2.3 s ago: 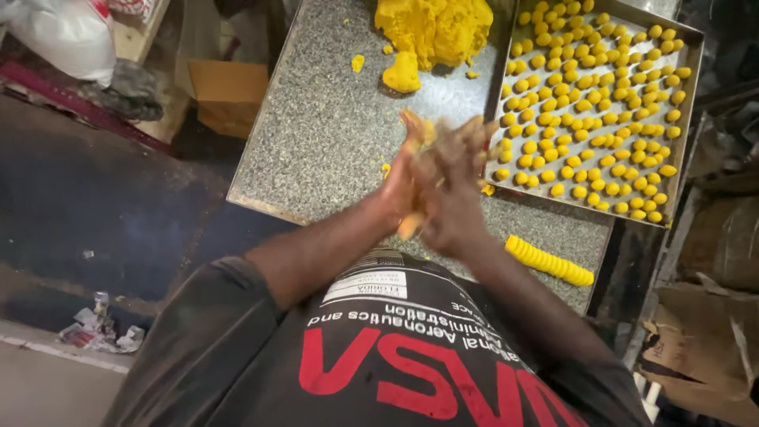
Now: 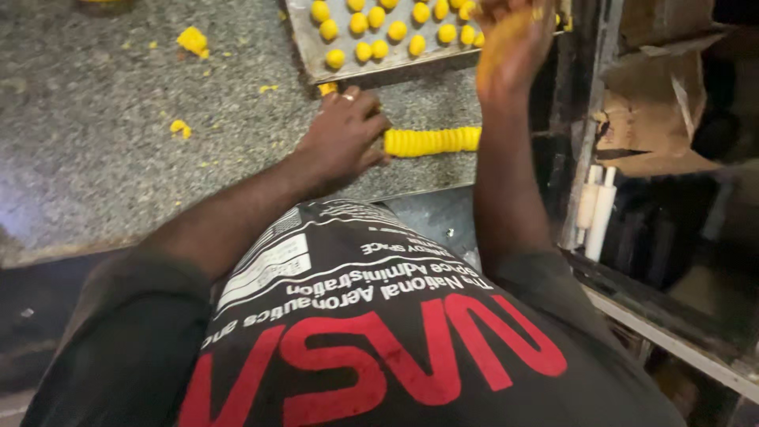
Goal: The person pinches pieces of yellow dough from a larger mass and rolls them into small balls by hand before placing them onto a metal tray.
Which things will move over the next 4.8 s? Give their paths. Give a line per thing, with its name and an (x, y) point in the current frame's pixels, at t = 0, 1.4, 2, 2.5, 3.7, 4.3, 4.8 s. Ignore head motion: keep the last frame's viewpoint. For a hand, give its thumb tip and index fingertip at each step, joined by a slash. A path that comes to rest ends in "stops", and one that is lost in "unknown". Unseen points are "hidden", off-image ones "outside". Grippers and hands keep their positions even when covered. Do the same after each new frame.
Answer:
yellow dough piece: hidden hidden hidden hidden (395, 147) (382, 98) hidden
left hand: (385, 165)/(385, 127) (174, 54)/outside (235, 35)/outside (221, 50)/(313, 29) (386, 178)/(389, 124) (332, 61)/(385, 59) (243, 52)/outside
right hand: outside (253, 229)/(180, 148) (249, 233)/(200, 114) (269, 151)/(246, 35) (547, 15)/(518, 5) (385, 79)/(379, 40) (236, 184)/(184, 94)

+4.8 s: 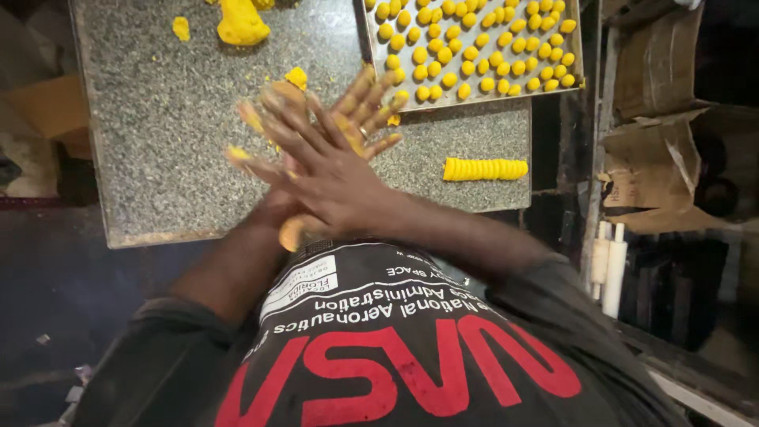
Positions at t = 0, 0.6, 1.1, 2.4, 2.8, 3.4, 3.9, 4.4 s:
yellow dough piece: (448, 170) (448, 170) (448, 170) (448, 170) (434, 185) hidden hidden hidden
left hand: (304, 102)/(367, 65) (305, 88)/(386, 82) (294, 73)/(378, 54) (344, 159)/(335, 139) (418, 196)/(421, 175) (299, 120)/(345, 85) (277, 113)/(351, 84) (264, 107)/(338, 68)
right hand: (285, 209)/(253, 133) (320, 142)/(319, 80) (325, 183)/(313, 110) (525, 58)/(513, 68) (531, 126)/(520, 120) (292, 217)/(270, 148) (285, 145)/(284, 76) (313, 185)/(298, 117)

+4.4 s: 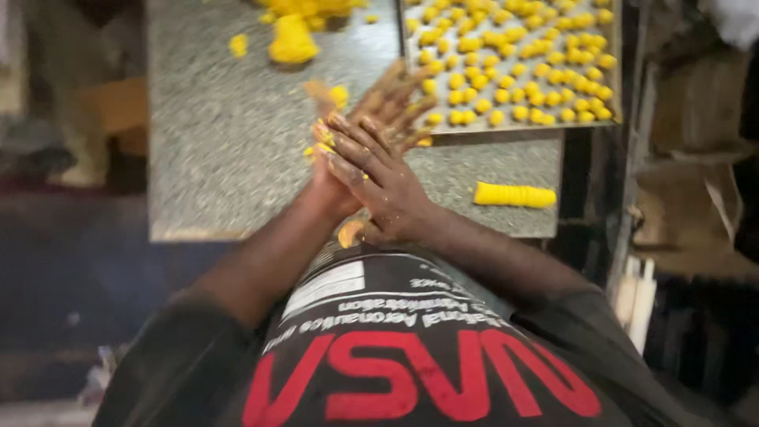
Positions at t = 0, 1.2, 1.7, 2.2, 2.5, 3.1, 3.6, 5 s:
yellow dough piece: hidden hidden (453, 249) (453, 249) (463, 191) hidden hidden hidden
left hand: (329, 100)/(394, 77) (320, 71)/(363, 78) (303, 153)/(327, 163) (454, 234)/(463, 191) (453, 198)/(455, 182) (339, 134)/(388, 113) (286, 128)/(359, 76) (294, 115)/(360, 97)
right hand: (362, 176)/(357, 113) (460, 70)/(436, 53) unknown

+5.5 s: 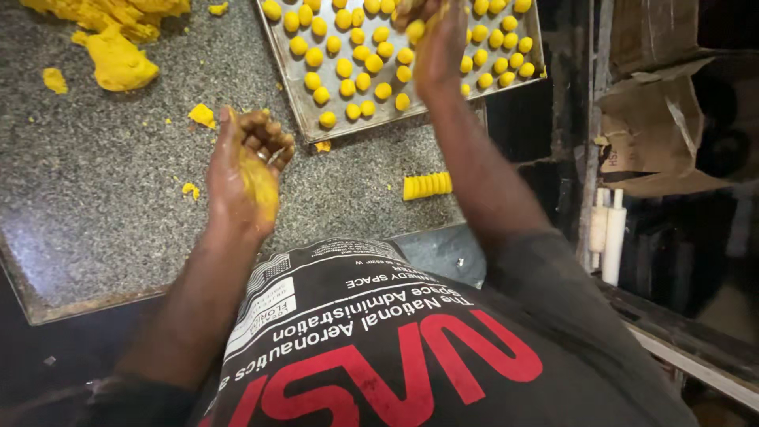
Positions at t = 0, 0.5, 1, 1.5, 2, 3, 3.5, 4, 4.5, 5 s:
yellow dough piece: (408, 189) (408, 189) (415, 164) hidden hidden hidden (373, 113) hidden hidden hidden
yellow dough piece: hidden hidden hidden hidden hidden hidden hidden (408, 171) (402, 157) (350, 177)
left hand: (219, 113)/(260, 120) (344, 162)/(338, 154) (420, 176)/(417, 163) (275, 108)/(340, 75) (229, 121)/(296, 75) (259, 108)/(318, 87) (272, 96)/(307, 99) (244, 115)/(271, 130) (299, 143)/(325, 152) (277, 120)/(318, 86)
right hand: outside/(418, 5) (516, 63)/(503, 67) (540, 116)/(519, 107) (283, 207)/(253, 138) (256, 179)/(225, 90) (270, 178)/(242, 95) (409, 78)/(380, 76) unknown

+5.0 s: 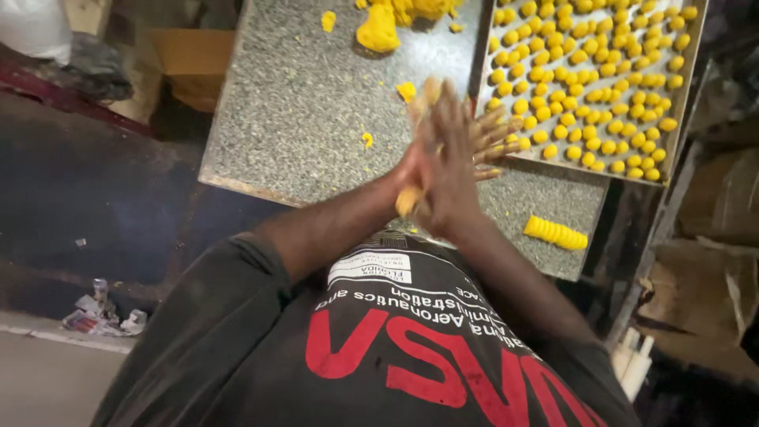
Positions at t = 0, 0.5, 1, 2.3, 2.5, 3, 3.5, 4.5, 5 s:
yellow dough piece: (482, 194) (434, 180) hidden hidden hidden hidden hidden hidden hidden
yellow dough piece: hidden hidden hidden hidden hidden hidden hidden (505, 240) (511, 205)
left hand: (446, 118)/(479, 111) (409, 99)/(477, 108) (408, 111)/(451, 131) (440, 89)/(488, 80) (427, 101)/(472, 95) (440, 93)/(501, 97) (467, 90)/(491, 102) (394, 101)/(406, 121) (447, 143)/(453, 162)
right hand: (432, 149)/(443, 84) (423, 185)/(439, 112) (446, 159)/(443, 109) (407, 164)/(422, 102) (443, 152)/(460, 72) (414, 164)/(423, 113) (478, 164)/(498, 107) (588, 162)/(585, 160) (506, 208)/(518, 194)

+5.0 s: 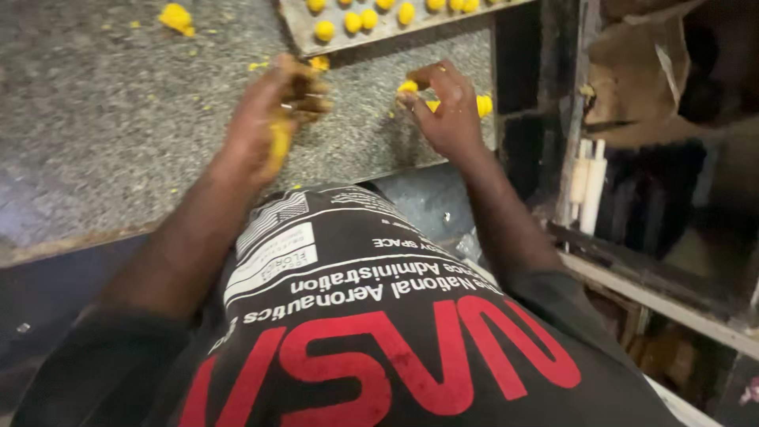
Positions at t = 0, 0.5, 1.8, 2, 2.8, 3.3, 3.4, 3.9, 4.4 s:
yellow dough piece: hidden (421, 121) (421, 121) (421, 121) (421, 121) (445, 115) (455, 107) (389, 108) (269, 109)
left hand: (276, 55)/(308, 73) (225, 16)/outside (191, 12)/outside (188, 10)/outside (228, 9)/(273, 34) (230, 48)/(265, 70) (270, 56)/(304, 76) (264, 59)/outside (206, 12)/outside
right hand: (401, 95)/(408, 72) (258, 164)/(202, 62) (217, 139)/(187, 50) (266, 114)/(234, 3) outside (431, 127)/(431, 102) (430, 109)/(435, 96) (247, 114)/(222, 28) (260, 128)/(228, 18)

